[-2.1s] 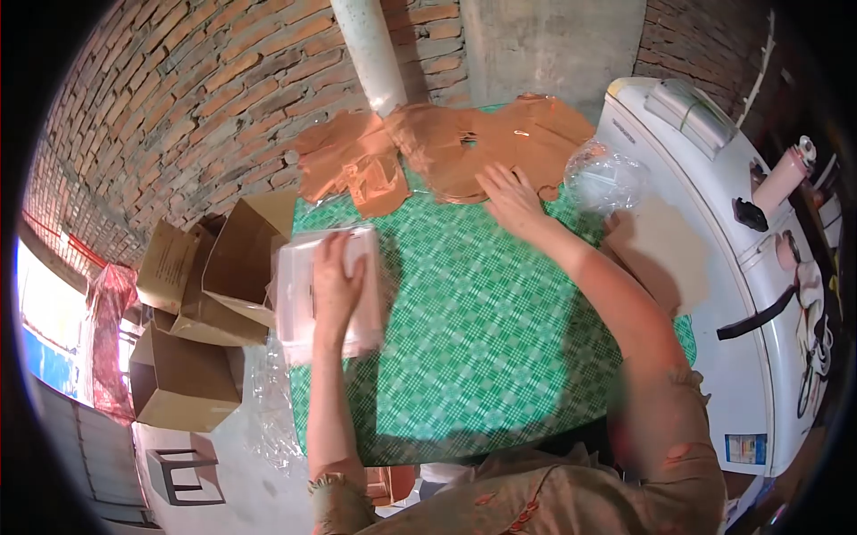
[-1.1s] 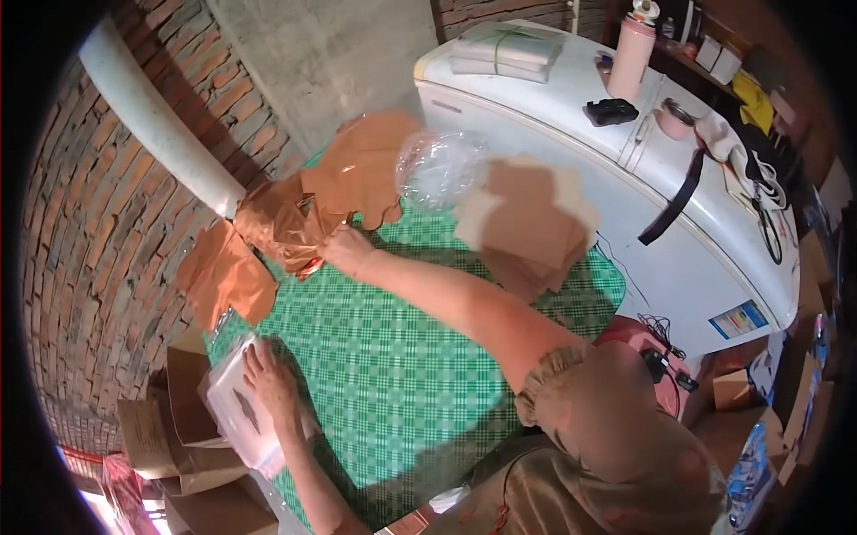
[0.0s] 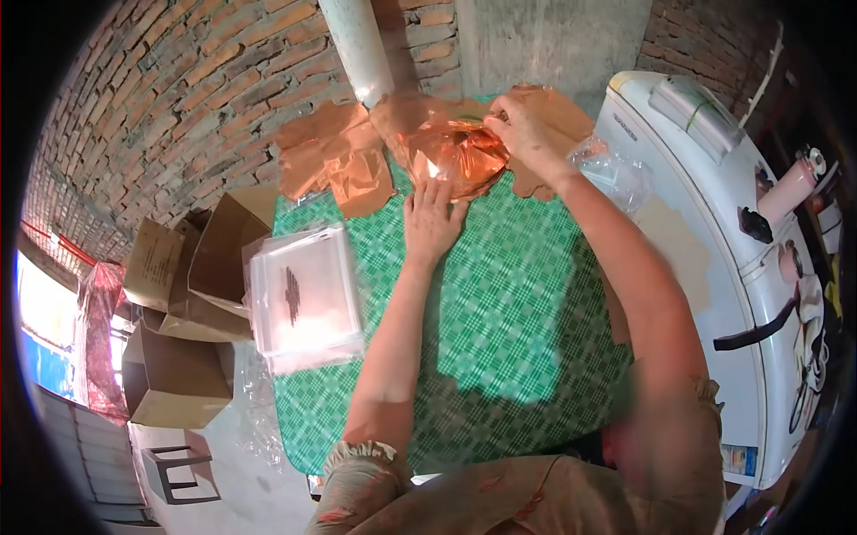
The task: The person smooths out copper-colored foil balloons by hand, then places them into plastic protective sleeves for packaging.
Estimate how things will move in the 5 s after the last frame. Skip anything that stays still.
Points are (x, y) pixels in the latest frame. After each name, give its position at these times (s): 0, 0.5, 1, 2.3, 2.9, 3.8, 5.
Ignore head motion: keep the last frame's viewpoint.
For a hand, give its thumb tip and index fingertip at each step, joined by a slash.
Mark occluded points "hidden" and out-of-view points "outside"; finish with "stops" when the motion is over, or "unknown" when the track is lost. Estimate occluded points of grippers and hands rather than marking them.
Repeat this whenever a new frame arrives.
copper foil letter A balloon: (449, 150) (448, 150) (453, 139) (372, 148) (457, 346) (468, 333) (463, 341)
left hand: (465, 203)/(445, 177) (447, 166)/(404, 129) (452, 118)/(448, 116) (288, 84)/(281, 65) (471, 449)/(462, 448) (483, 395)/(460, 357) (374, 324)/(370, 323)
right hand: (484, 118)/(493, 116) (481, 126)/(483, 123) (455, 191)/(450, 173) (480, 147)/(465, 134) (547, 311)/(564, 266) (575, 262)/(588, 237) (515, 376)/(520, 325)

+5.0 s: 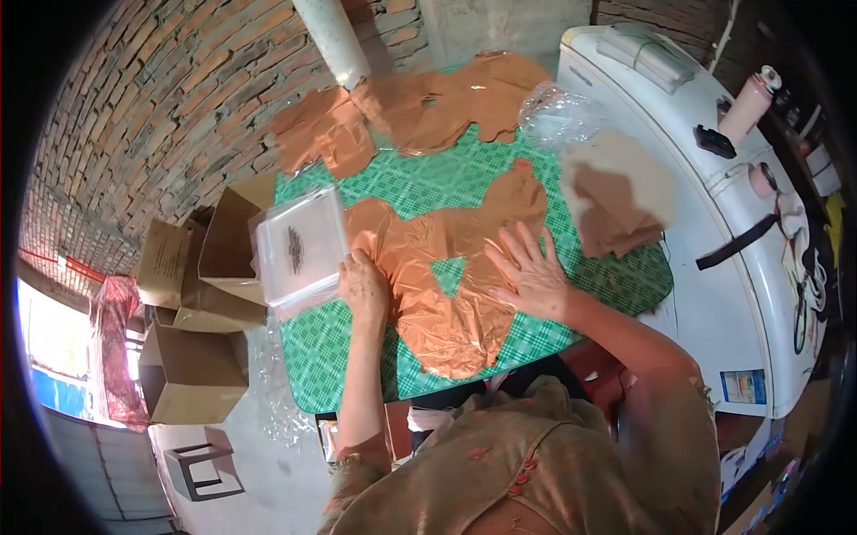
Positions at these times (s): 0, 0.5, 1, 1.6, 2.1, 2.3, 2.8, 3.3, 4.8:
left hand: (366, 262)/(362, 261) (385, 278)/(359, 275) (378, 272)/(374, 264) (385, 295)/(354, 269) (407, 284)/(379, 260) (401, 255)/(377, 228) (358, 188)/(347, 165) (353, 164)/(347, 156) (345, 158)/(342, 166)

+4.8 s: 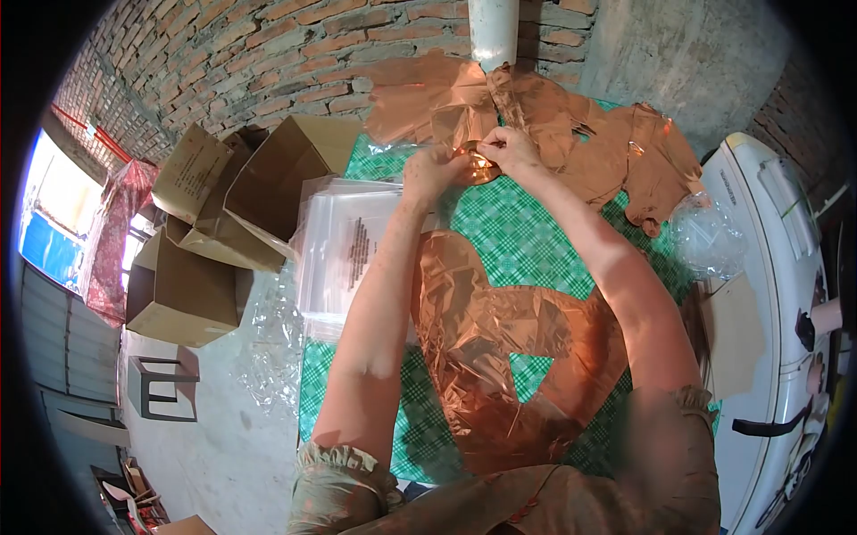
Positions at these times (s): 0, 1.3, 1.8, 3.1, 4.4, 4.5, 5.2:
copper foil letter Y balloon: (442, 107) (441, 108) (440, 105) (441, 92) (444, 95) (448, 90) (300, 53)
left hand: (463, 159)/(453, 165) (458, 149)/(451, 157) (463, 155)/(457, 165) (421, 83)/(421, 84) (447, 109)/(442, 108) (441, 101)/(440, 100) (184, 102)/(170, 97)
right hand: (477, 147)/(485, 149) (478, 164)/(484, 160) (474, 150)/(477, 146) (449, 134)/(455, 110) (453, 153)/(460, 133) (449, 153)/(456, 129) (454, 155)/(446, 127)

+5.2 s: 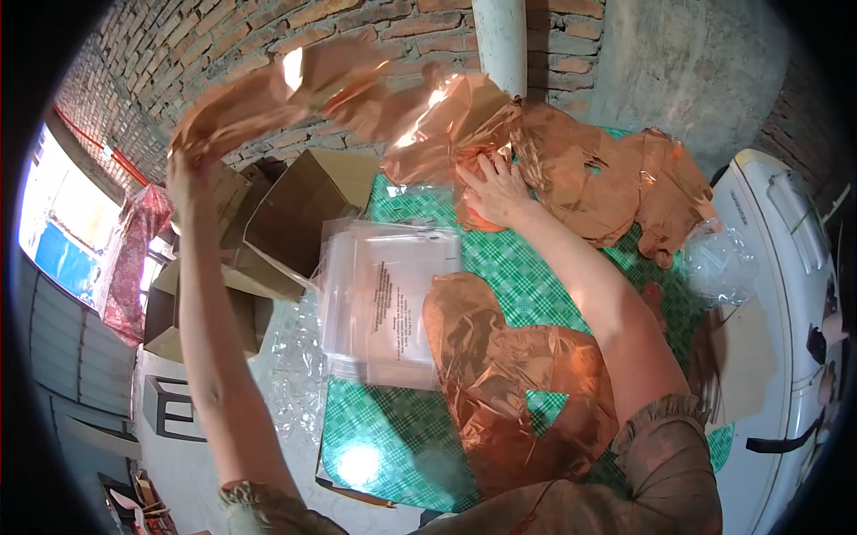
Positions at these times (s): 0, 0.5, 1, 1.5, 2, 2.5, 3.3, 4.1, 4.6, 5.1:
copper foil letter Y balloon: (315, 91) (181, 241) (265, 136) (606, 358) (586, 427) (565, 430) (591, 438) (548, 408) (554, 408) (551, 388)
left hand: (202, 142)/(187, 135) (139, 189)/(145, 183) (86, 78)/(137, 24) unknown
right hand: (470, 195)/(461, 167) (464, 174)/(464, 157) (421, 263)/(435, 112) (679, 390)/(675, 366) (695, 466)/(692, 457) (649, 477)/(659, 452) (652, 354)/(657, 350) (540, 302)/(535, 293) (549, 292)/(550, 283) (534, 296)/(536, 287)

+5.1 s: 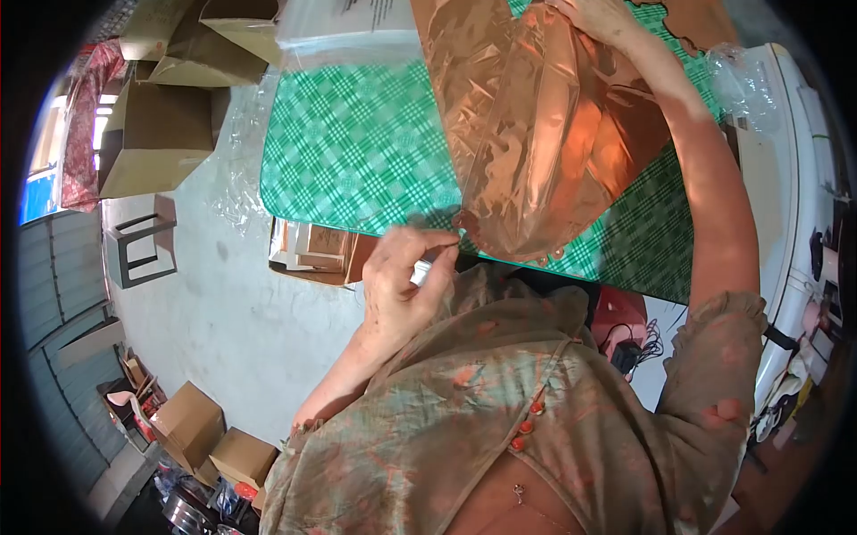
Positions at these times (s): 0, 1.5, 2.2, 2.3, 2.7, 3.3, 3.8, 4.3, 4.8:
copper foil letter Y balloon: (552, 127) (587, 113) (580, 111) (580, 113) (590, 120) (590, 120) (590, 120) (579, 108) (588, 110)
left hand: (450, 253)/(450, 235) (546, 182)/(553, 113) (551, 171)/(556, 103) (546, 170)/(554, 105) (546, 167)/(555, 107) (547, 166)/(556, 107) (545, 168)/(553, 104) (551, 169)/(554, 101) (552, 167)/(551, 102)
right hand: (550, 2)/outside (613, 185)/(649, 138) (635, 144)/(680, 121) (628, 159)/(676, 133) (649, 261)/(686, 230) (714, 275)/(744, 273) (721, 291)/(721, 291) (659, 94)/(666, 99) (672, 91)/(693, 98)

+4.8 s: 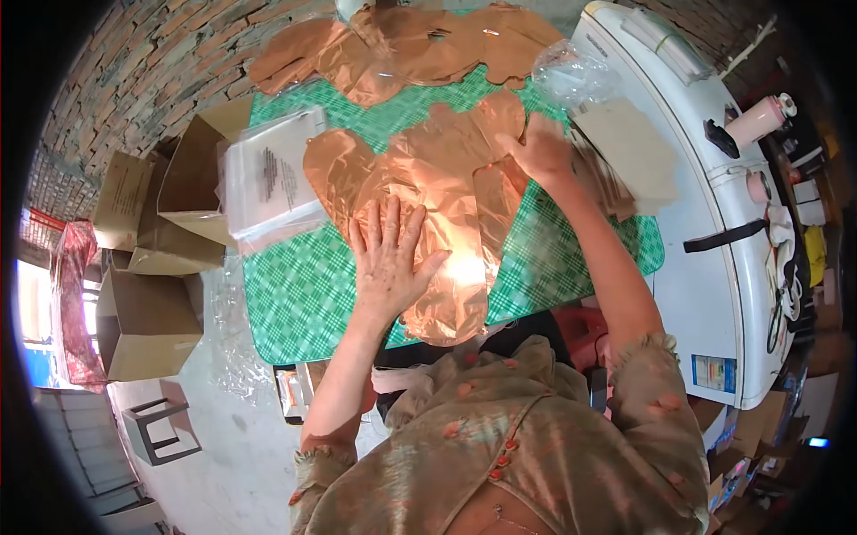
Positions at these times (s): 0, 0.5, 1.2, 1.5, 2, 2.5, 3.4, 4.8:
copper foil letter A balloon: (415, 214) (415, 214) (417, 229) (419, 228) (438, 229) (451, 215) (404, 226) (135, 311)
copper foil letter Y balloon: (455, 194) (450, 190) (471, 207) (465, 207) (472, 221) (485, 203) (421, 231) (147, 299)
left hand: (442, 252)/(418, 208) (443, 255)/(419, 208) (389, 232)/(356, 212) (375, 212)/(363, 212) (413, 229)/(394, 213) (486, 315)/(479, 242) (354, 227)/(343, 212) (111, 377)/(90, 369)
right hand: (510, 134)/(529, 126) (516, 139)/(525, 131) (538, 157)/(548, 155) (527, 153)/(539, 150) (510, 303)/(512, 249) (489, 302)/(490, 249) (519, 213)/(529, 169) (342, 306)/(330, 302)

